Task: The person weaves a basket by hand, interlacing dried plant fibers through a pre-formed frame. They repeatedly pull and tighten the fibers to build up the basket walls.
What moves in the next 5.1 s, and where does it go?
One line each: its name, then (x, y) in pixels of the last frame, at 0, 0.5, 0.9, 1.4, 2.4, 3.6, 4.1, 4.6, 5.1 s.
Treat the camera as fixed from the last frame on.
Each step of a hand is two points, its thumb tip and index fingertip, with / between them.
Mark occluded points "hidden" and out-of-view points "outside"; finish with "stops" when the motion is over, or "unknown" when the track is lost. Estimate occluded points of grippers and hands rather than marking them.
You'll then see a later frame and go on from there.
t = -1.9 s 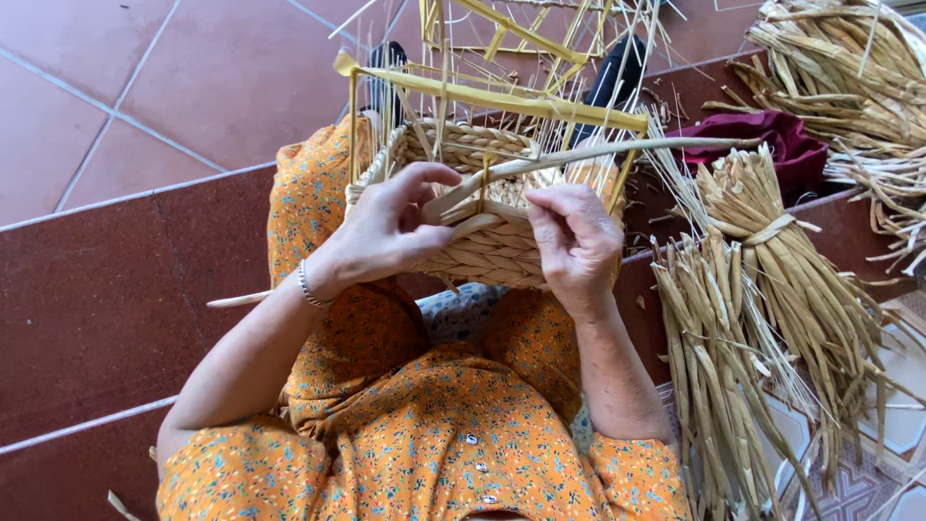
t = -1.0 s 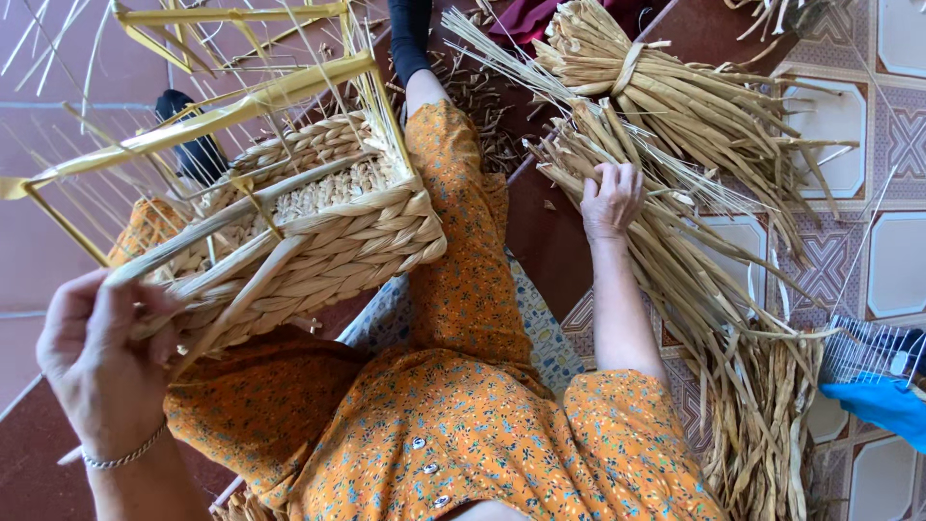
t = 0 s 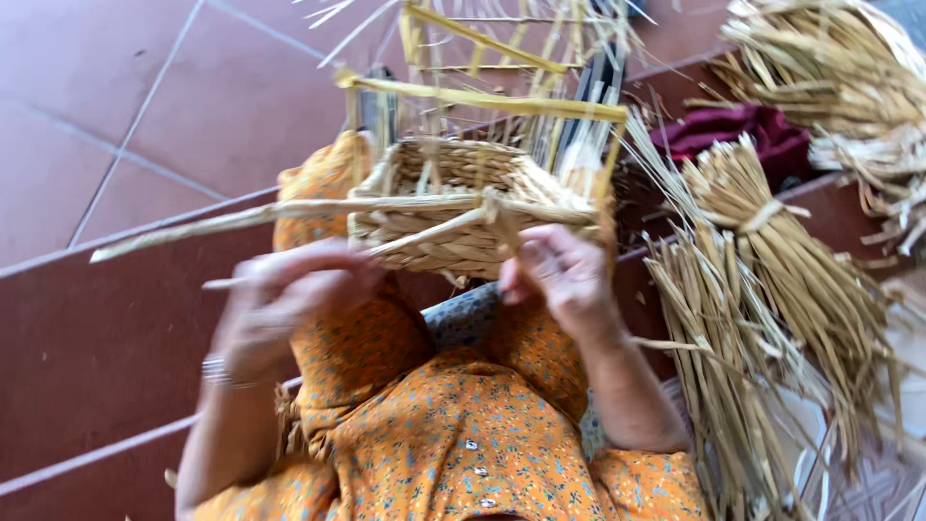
woven rectangular basket with yellow frame: (480, 195) (464, 185) (458, 188) (453, 192) (451, 188) (462, 187) stops
long dried plant fiber strand: (557, 289) (129, 240) (103, 206) (248, 209) (248, 217) (251, 295) (265, 324) (341, 310) (343, 302)
left hand: (335, 276)/(353, 264) (68, 226)/(84, 201) (300, 193)/(299, 187) (443, 210)/(431, 204) (393, 193)/(391, 181) (408, 196)/(392, 186) (414, 225)/(408, 183) (378, 244)/(370, 243) (363, 251)/(349, 235)
right hand: (528, 247)/(511, 247) (467, 216)/(466, 199) (459, 232)/(450, 224) (473, 216)/(468, 207) (450, 212)/(435, 194) (456, 205)/(450, 198) (441, 205)/(435, 198) (443, 195)/(449, 193) (449, 193)/(462, 190)

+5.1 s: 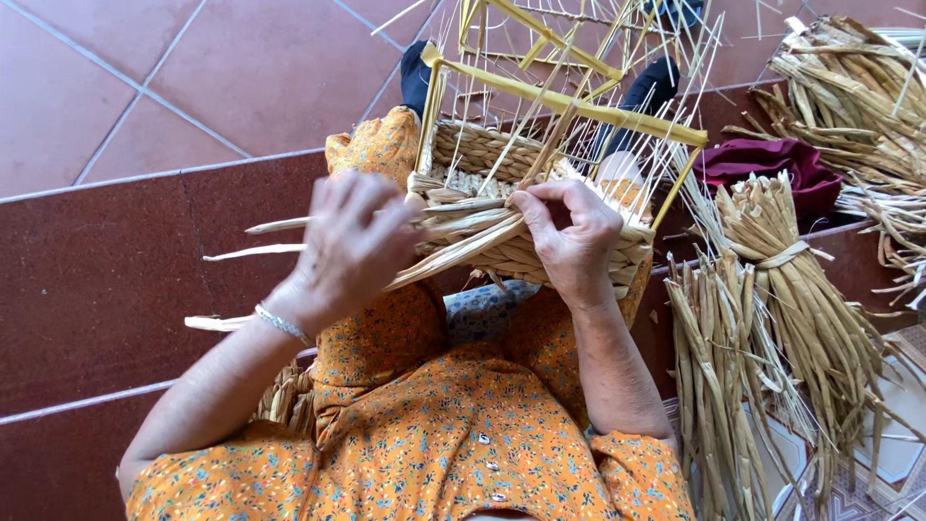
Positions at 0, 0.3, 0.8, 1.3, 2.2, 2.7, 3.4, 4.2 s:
woven rectangular basket with yellow frame: (540, 188) (539, 188) (536, 192) (535, 191) (527, 192) (529, 193) (520, 196) (534, 197)
long dried plant fiber strand: (391, 282) (317, 272) (271, 103) (252, 123) (285, 297) (309, 262) (258, 141) (274, 222)
left hand: (426, 237)/(418, 217) (427, 261)/(435, 239) (457, 218)/(466, 195) (478, 215)/(464, 220) (520, 184)/(498, 172) (496, 182)/(485, 174) (443, 187)/(442, 171) (421, 214)/(398, 207)
right hand: (520, 194)/(535, 194) (511, 204)/(497, 190) (507, 209)/(504, 193) (506, 200)/(500, 183) (507, 221)/(511, 211) (512, 216)/(516, 209) (479, 211)/(474, 195) (478, 177)/(500, 168)

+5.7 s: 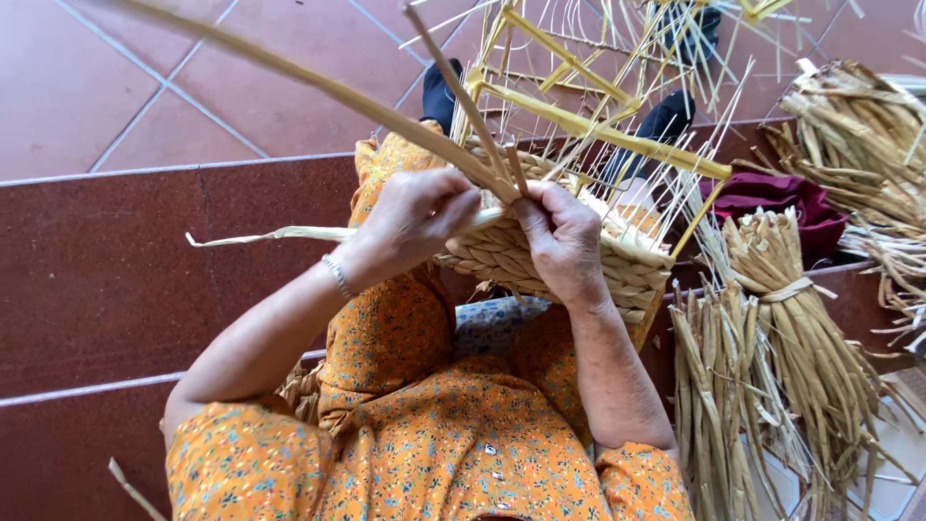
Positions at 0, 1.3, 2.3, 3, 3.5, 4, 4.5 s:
woven rectangular basket with yellow frame: (564, 217) (558, 216) (565, 217) (575, 217) (587, 214) stops
long dried plant fiber strand: (330, 233) (320, 247) (377, 265) (330, 256) (389, 267) (411, 264) (404, 272)
left hand: (478, 201)/(476, 199) (478, 202)/(479, 174) (466, 213)/(472, 163) (471, 224)/(476, 192) (482, 199)/(464, 189) (483, 195)/(477, 191) (474, 199)/(471, 197)
right hand: (514, 200)/(508, 186) (503, 210)/(497, 196) (500, 229)/(503, 204) (513, 205)/(518, 204) (691, 249)/(710, 242) (644, 238)/(658, 235) (578, 219)/(597, 220)

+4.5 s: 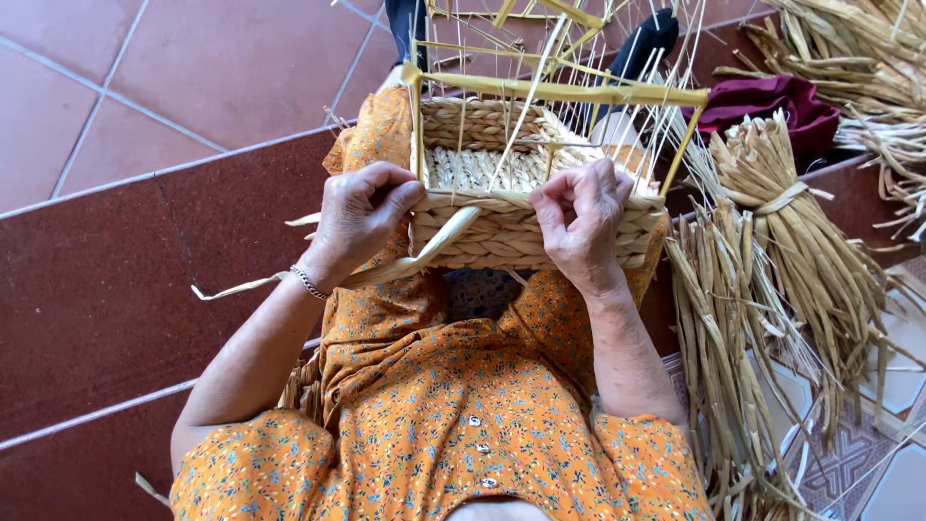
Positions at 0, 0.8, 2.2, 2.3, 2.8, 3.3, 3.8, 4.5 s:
woven rectangular basket with yellow frame: (535, 177) (555, 182) (507, 187) (506, 183) (499, 186) (506, 185) (491, 185) (497, 175)
long dried plant fiber strand: (354, 276) (367, 276) (409, 88) (405, 82) (396, 42) (478, 67) (330, 114) (226, 213)
left hand: (416, 185)/(414, 184) (419, 201)/(417, 184) (402, 159)/(415, 122) (403, 158)/(410, 131) (378, 139)/(392, 148) (352, 165)/(351, 156) (280, 147)/(295, 148) (359, 216)/(388, 242)
right hand: (530, 188)/(551, 186) (489, 222)/(481, 200) (399, 195)/(420, 187) (409, 186)/(417, 169) (421, 179)/(420, 147) (441, 126)/(465, 103) (413, 188)/(416, 175) (421, 188)/(416, 170)

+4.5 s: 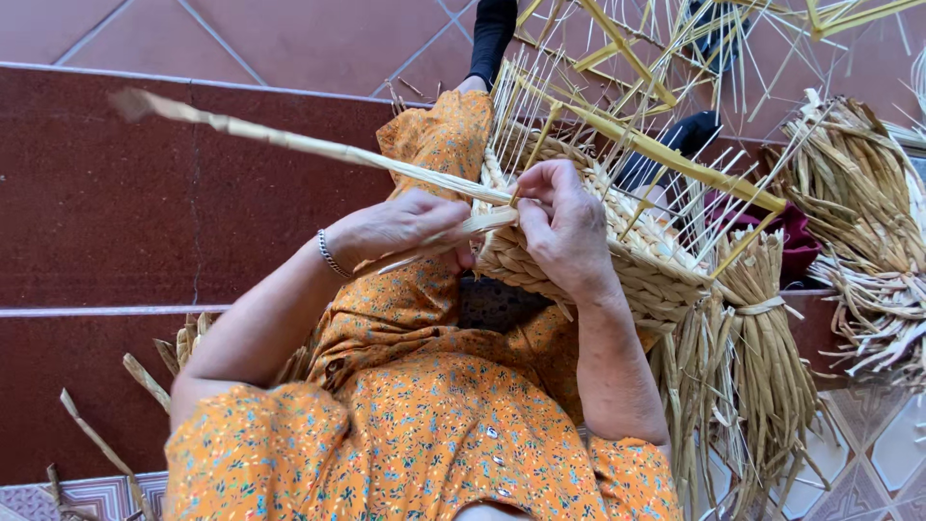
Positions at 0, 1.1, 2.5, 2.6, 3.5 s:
woven rectangular basket with yellow frame: (608, 217) (593, 175) (581, 188) (578, 184) (590, 182)
long dried plant fiber strand: (333, 151) (546, 145) (496, 225) (499, 223) (508, 285)
left hand: (458, 203)/(467, 236) (431, 113)/(418, 89) (645, 261)/(651, 256) (662, 264)/(667, 247) (625, 236)/(625, 228)
right hand: (527, 200)/(531, 182) (735, 192)/(777, 207) (684, 270)/(696, 263) (687, 269)/(696, 264) (680, 258)/(680, 262)

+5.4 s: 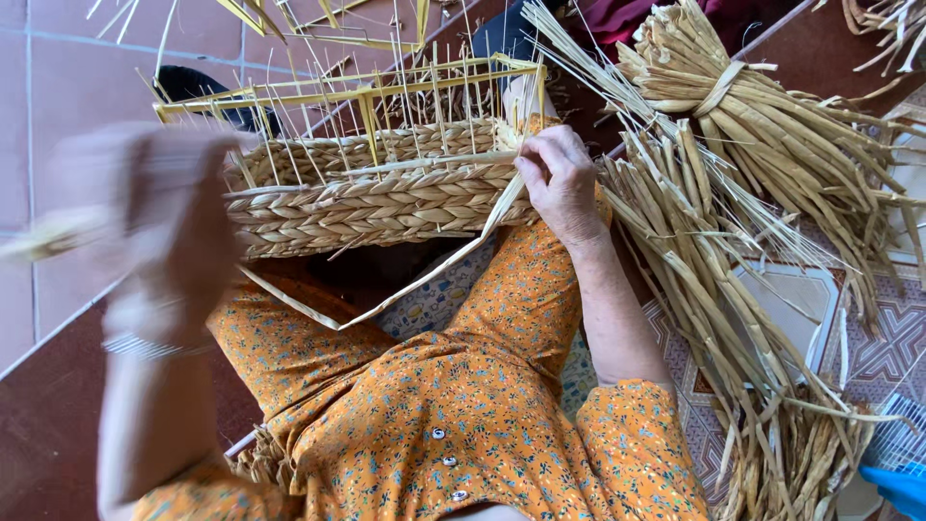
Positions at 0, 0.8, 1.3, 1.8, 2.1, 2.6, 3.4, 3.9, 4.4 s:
long dried plant fiber strand: (354, 321) (304, 318) (340, 219) (330, 185) (317, 186) (309, 180) (283, 271) (262, 221) (260, 203)
left hand: (258, 188)/(247, 176) (491, 201)/(495, 170) (401, 232)/(389, 229) (456, 225)/(462, 205) (497, 133)/(488, 127) (436, 184)/(441, 153) (257, 237)/(224, 202) (390, 190)/(400, 173) (484, 145)/(462, 130)
right hand: (521, 158)/(526, 148) (522, 148)/(530, 133) (518, 157)/(504, 150) (514, 154)/(513, 145) (519, 154)/(511, 146) (496, 167)/(497, 162) (498, 136)/(507, 115) (490, 171)/(478, 149) (496, 159)/(486, 149)

